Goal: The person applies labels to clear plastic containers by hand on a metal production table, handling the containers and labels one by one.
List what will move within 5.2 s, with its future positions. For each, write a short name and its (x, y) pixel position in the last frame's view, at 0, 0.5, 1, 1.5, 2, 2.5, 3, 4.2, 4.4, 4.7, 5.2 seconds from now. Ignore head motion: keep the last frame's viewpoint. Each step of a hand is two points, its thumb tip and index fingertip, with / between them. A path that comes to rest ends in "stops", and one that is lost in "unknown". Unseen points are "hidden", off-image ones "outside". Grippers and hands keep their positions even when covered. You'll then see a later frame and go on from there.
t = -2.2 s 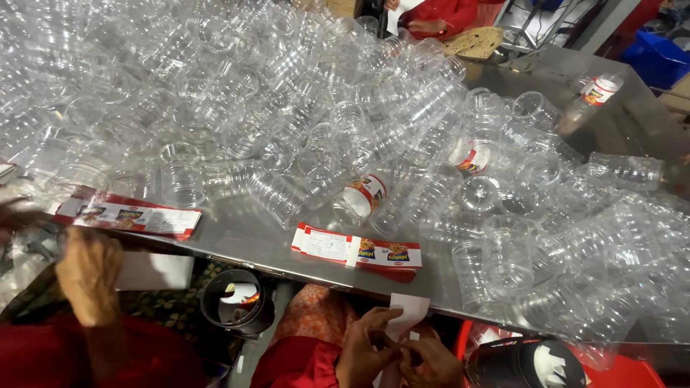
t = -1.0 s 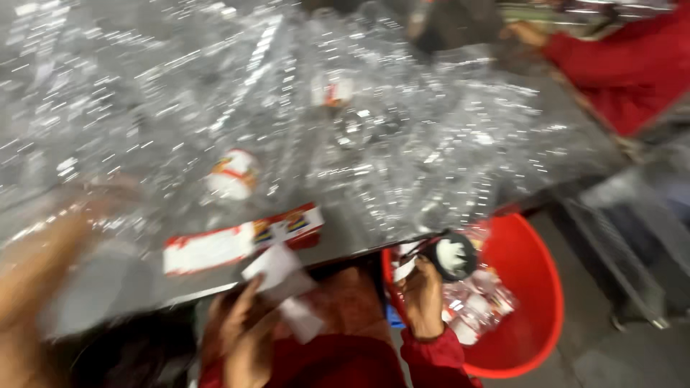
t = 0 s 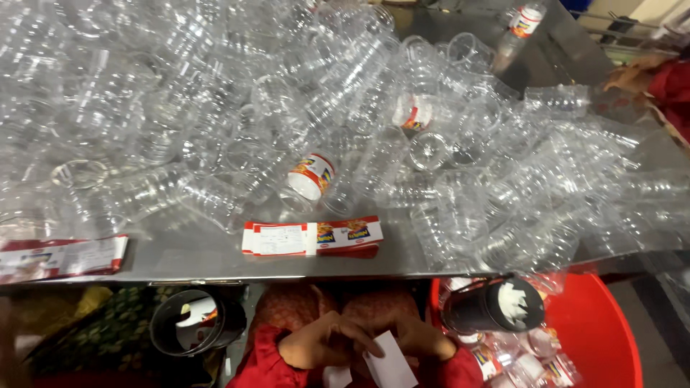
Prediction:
red and white product label: (383, 362) (396, 319) (399, 327) (415, 316) (403, 328) (361, 356) (356, 355) (335, 305) (333, 306) (343, 297) (346, 301)
clear plastic jar: (347, 185) (347, 185) (313, 233) (326, 240) (331, 350) (347, 360) (345, 360) (337, 283) (335, 279) (345, 294) (345, 300)
left hand: (346, 359)/(374, 351) (282, 136)/(253, 105) (312, 275)/(319, 253) (342, 232)/(314, 187) (341, 339)/(324, 292) (345, 353)/(341, 307) (342, 351)/(342, 310) (297, 283)/(306, 290) (301, 286)/(308, 294) (317, 306)/(321, 313) (327, 312)/(318, 326)
right hand: (376, 342)/(357, 325) (403, 302)/(400, 307) (411, 304)/(403, 301) (425, 297)/(418, 298) (421, 312)/(419, 313) (375, 339)/(377, 343) (366, 335)/(370, 336) (352, 336)/(358, 312) (356, 368)/(357, 329) (365, 320)/(364, 308) (374, 308)/(392, 265)

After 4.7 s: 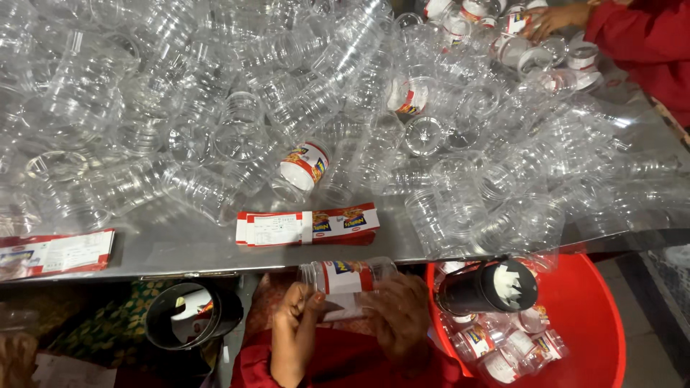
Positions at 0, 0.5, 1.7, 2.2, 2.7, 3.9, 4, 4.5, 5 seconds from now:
red and white product label: hidden hidden (355, 209) (350, 207) (364, 295) (353, 312) (355, 311) (360, 300) (337, 293)
left hand: (318, 294)/(323, 301) (328, 300)/(319, 314) (345, 224)/(337, 225) (345, 218)/(350, 223) (355, 306)/(348, 304) (362, 314)/(364, 303) (363, 317)/(366, 306) (348, 301)/(349, 296) (307, 283)/(302, 254)
right hand: (367, 308)/(367, 296) (376, 296)/(394, 253) (567, 309)/(568, 307) (370, 262)/(373, 239) (406, 270)/(397, 248) (362, 309)/(367, 296) (360, 308)/(365, 297) (439, 270)/(429, 264) (374, 304)/(375, 283)

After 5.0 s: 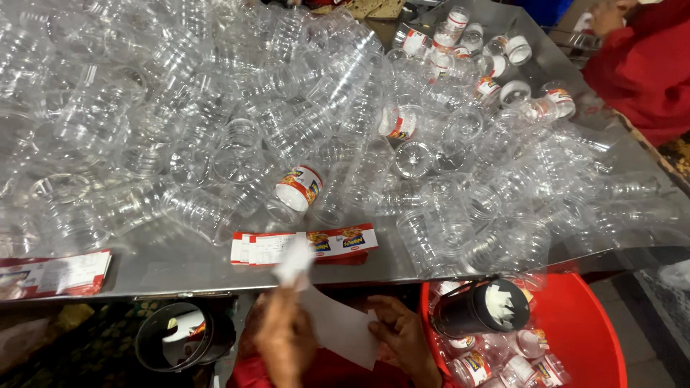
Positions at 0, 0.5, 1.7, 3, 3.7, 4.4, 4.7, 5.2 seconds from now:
red and white product label: (332, 318) (360, 302) (354, 299) (345, 299) (349, 314) (378, 346) (372, 316) (380, 319)
left hand: (302, 309)/(296, 279) (358, 335)/(355, 286) (361, 340)/(351, 297) (319, 317)/(328, 276) (309, 321)/(332, 288) (341, 340)/(376, 336) (322, 237)/(311, 215) (313, 230)/(295, 192)
right hand: (369, 328)/(369, 307) (366, 336)/(373, 334) (372, 332)/(374, 326) (533, 309)/(522, 317) (470, 239)/(495, 200) (453, 120)/(467, 94) (426, 276)/(419, 244) (415, 153)/(407, 129)

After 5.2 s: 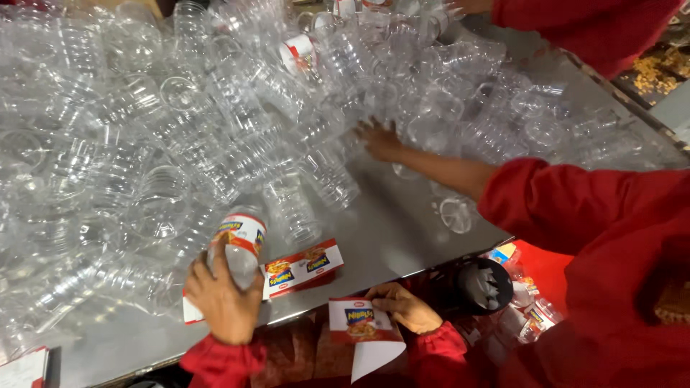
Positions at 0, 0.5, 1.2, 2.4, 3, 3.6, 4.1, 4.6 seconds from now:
red and white product label: (364, 332) (371, 333) (381, 309) outside outside outside stops
clear plastic jar: (293, 210) (293, 210) (293, 210) outside outside outside outside outside
labeled plastic jar: (237, 242) (331, 144) (320, 111) stops
left hand: (257, 273)/(222, 238) (302, 158)/(298, 146) (304, 236)/(312, 242) outside/(312, 350) outside/(315, 354) outside/(312, 348) outside/(310, 345) outside/(308, 346)
right hand: (363, 148)/(348, 125) (387, 240)/(385, 224) (396, 300)/(387, 297) (338, 381)/(349, 377) (334, 380)/(345, 373) (331, 376)/(342, 368) stops

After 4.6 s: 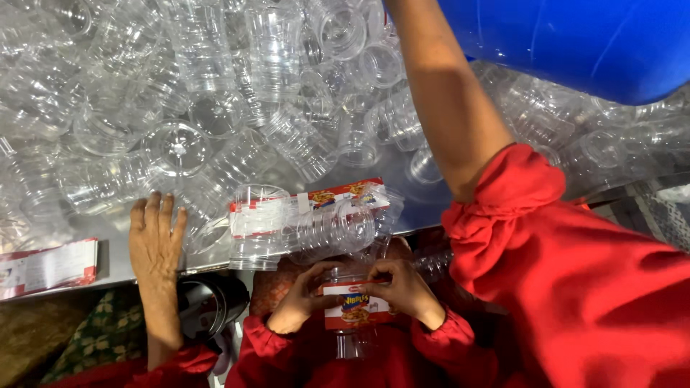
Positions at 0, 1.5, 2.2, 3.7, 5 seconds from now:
red and white product label: (357, 305) (340, 278) (346, 245) (305, 222) (434, 284)
clear plastic jar: (349, 311) (347, 293) (350, 232) (316, 232) (420, 284)
left hand: (342, 302)/(344, 267) (322, 272)/(329, 270) (318, 236)/(325, 238) (295, 235)/(285, 259) (333, 287)/(332, 280)
right hand: (362, 290)/(372, 287) (395, 288)/(397, 266) (475, 249)/(474, 219) (326, 303)/(314, 279) (379, 323)/(383, 257)

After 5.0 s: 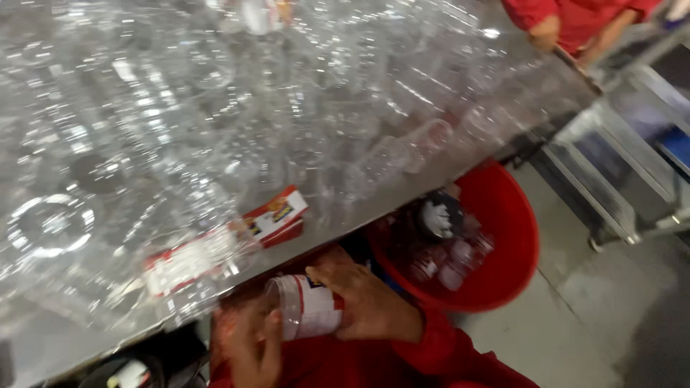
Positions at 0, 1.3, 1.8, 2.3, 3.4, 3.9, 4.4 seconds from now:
red and white product label: (315, 305) (443, 29) stops
clear plastic jar: (308, 306) (437, 29) stops
red and white product label: hidden hidden hidden (236, 234) (254, 235) (274, 199) (289, 270)
clear plastic jar: (194, 275) (158, 285) (105, 201) hidden hidden hidden hidden
left hand: (273, 313)/(270, 306) (199, 314)/(119, 308) (140, 195)/(59, 171) (66, 138)/outside outside (205, 262)/(154, 228) (282, 303)/(238, 262)
right hand: (328, 332)/(312, 266) (424, 116)/(423, 115) (304, 208)/(294, 185) (284, 244)/(270, 216) (300, 223)/(293, 215) (306, 189)/(302, 181) (320, 255)/(321, 255)

